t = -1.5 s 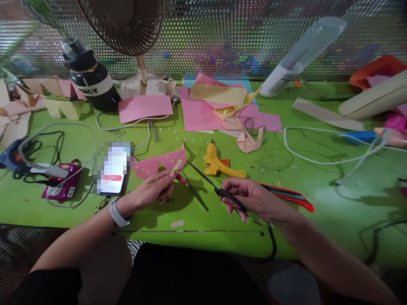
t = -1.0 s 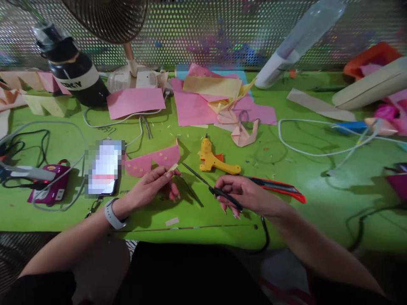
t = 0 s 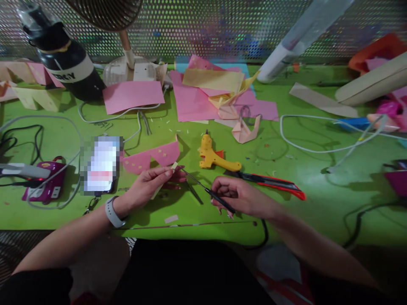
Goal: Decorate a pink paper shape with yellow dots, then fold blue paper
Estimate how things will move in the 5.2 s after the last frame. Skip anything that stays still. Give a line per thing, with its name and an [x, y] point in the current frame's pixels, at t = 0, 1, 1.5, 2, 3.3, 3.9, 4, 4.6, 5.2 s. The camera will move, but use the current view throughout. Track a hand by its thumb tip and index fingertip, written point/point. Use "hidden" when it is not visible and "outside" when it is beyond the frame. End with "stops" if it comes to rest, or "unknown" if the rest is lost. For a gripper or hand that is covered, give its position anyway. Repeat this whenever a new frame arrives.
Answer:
black scissors: [207, 190] [208, 194] [208, 194] [208, 194] [204, 194] [218, 191] [235, 173] [233, 141] [233, 142]
yellow paper strip: [163, 181] [165, 186] [165, 186] [165, 186] [164, 190] [161, 191] [159, 193] [149, 206] [149, 206]
small yellow paper dot: hidden hidden hidden hidden hidden hidden [173, 170] [172, 172] [166, 164]
left hand: [173, 172]/[184, 170] [176, 176]/[187, 176] [176, 176]/[187, 175] [176, 176]/[186, 176] [177, 181]/[185, 174] [172, 171]/[181, 174] [174, 172]/[181, 175] [174, 176]/[180, 178] [170, 169]/[175, 171]
right hand: [210, 205]/[215, 198] [207, 208]/[213, 201] [208, 210]/[213, 202] [208, 207]/[213, 202] [205, 206]/[211, 202] [222, 207]/[226, 198] [235, 185]/[236, 181] [242, 147]/[246, 142] [212, 163]/[209, 164]

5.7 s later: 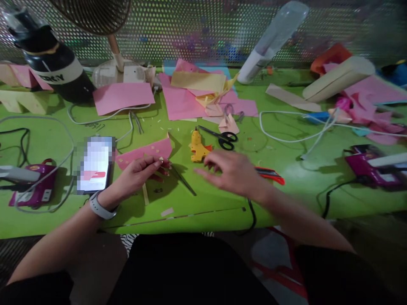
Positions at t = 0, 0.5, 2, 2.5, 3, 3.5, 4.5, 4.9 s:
pink paper shape with yellow dots: [145, 152] [145, 152] [145, 152] [145, 152] [145, 152] [145, 152] [159, 151] [161, 153]
metal tweezers: [184, 181] [203, 169] [198, 151] [198, 151] [198, 152] [204, 149] [214, 144] [214, 145]
small yellow paper dot: [161, 159] [163, 164] [165, 163] [166, 165] [166, 166] [171, 161] [177, 156] [176, 158]
left hand: [163, 163]/[169, 166] [165, 167]/[170, 170] [166, 167]/[172, 169] [167, 170]/[173, 170] [168, 170]/[174, 172] [168, 172]/[172, 167] [171, 162]/[174, 153] [175, 166]/[181, 153]
right hand: [197, 170]/[205, 170] [220, 174]/[223, 177] [199, 149]/[195, 149] [201, 149]/[197, 149] [198, 150]/[196, 150] [204, 144]/[202, 147] [215, 138]/[211, 143] [213, 141]/[208, 144]

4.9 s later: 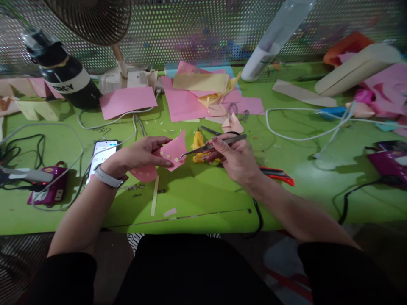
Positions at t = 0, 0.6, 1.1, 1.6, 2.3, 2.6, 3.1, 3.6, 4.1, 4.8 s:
metal tweezers: [213, 146] [213, 146] [213, 146] [213, 146] [213, 147] [216, 145] [214, 147] [215, 147] [216, 148] [223, 140]
left hand: [175, 167]/[182, 154] [176, 168]/[183, 153] [177, 166]/[182, 155] [177, 165]/[181, 157] [177, 167]/[180, 159] [178, 166]/[174, 159] [178, 167]/[181, 155] [178, 169]/[185, 155] [179, 168]/[184, 159] [176, 162]/[179, 155]
right hand: [213, 141]/[209, 144] [211, 142]/[207, 145] [211, 144]/[207, 145] [211, 142]/[208, 146] [212, 143]/[208, 146] [214, 141]/[211, 144] [211, 145]/[209, 146] [212, 144]/[210, 146] [210, 147]/[209, 147] [224, 133]/[220, 138]

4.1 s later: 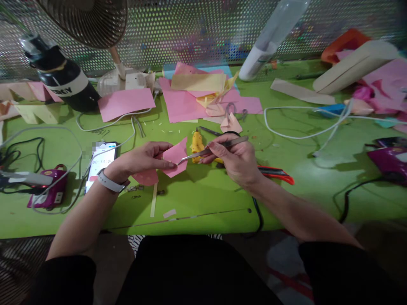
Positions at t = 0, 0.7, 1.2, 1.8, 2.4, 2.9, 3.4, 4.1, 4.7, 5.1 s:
pink paper shape with yellow dots: [163, 159] [160, 161] [159, 168] [141, 152] [155, 153] [157, 146] [158, 146] [173, 110] stops
metal tweezers: [214, 148] [221, 140] [220, 143] [185, 182] stops
left hand: [178, 169]/[183, 160] [174, 163]/[177, 156] [172, 159]/[176, 155] [153, 136]/[156, 125] [166, 142]/[168, 128] [169, 137]/[170, 123] [172, 147]/[177, 125] [122, 87]/[137, 94] [157, 117]/[140, 91] [150, 109]/[133, 89]
right hand: [208, 148]/[207, 147] [222, 133]/[218, 138] [219, 144]/[213, 144] [182, 170]/[176, 166] [169, 157]/[172, 160] [175, 149]/[175, 153] [182, 143]/[179, 157] [195, 124]/[195, 133] [197, 117]/[197, 127] [194, 121]/[195, 129]

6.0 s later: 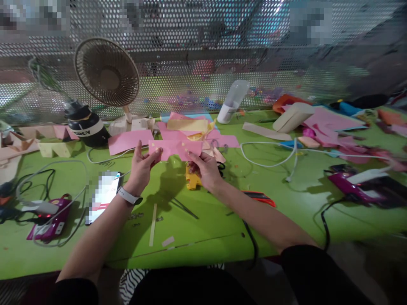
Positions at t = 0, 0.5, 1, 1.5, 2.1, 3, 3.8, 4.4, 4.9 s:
pink paper shape with yellow dots: [175, 147] [182, 139] [186, 133] [155, 160] [137, 159] [141, 165] [144, 166] stops
yellow glue gun: [192, 179] [192, 179] [192, 179] [192, 179] [195, 178] [182, 176] [185, 180] stops
left hand: [160, 152]/[142, 139] [156, 149]/[143, 138] [152, 162]/[152, 157] [167, 162]/[167, 163] [150, 163]/[149, 163] [153, 170]/[155, 171] [157, 172]/[159, 173] stops
right hand: [190, 153]/[191, 158] [200, 143]/[202, 147] [203, 135]/[206, 141] [181, 162]/[182, 165] [213, 188]/[204, 175] [182, 187]/[185, 185] [184, 190]/[188, 188] stops

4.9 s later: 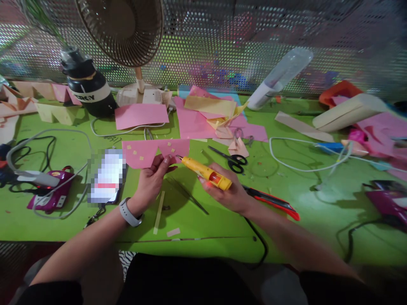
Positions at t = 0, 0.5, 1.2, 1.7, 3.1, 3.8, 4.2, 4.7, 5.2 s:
pink paper shape with yellow dots: [156, 149] [157, 149] [146, 140] [140, 138] [144, 139] stops
metal tweezers: [193, 200] [193, 200] [193, 200] [193, 200] [197, 167] [195, 160] stops
yellow glue gun: [205, 173] [206, 173] [213, 169] [200, 177] stops
left hand: [172, 158]/[174, 158] [172, 158]/[174, 159] [161, 149]/[158, 147] [155, 145]/[153, 144] [156, 147]/[155, 147] stops
right hand: [200, 183]/[205, 181] [200, 183]/[206, 181] [215, 175]/[213, 169] [196, 204]/[202, 201] [183, 172]/[182, 171] [180, 163]/[179, 160] stops

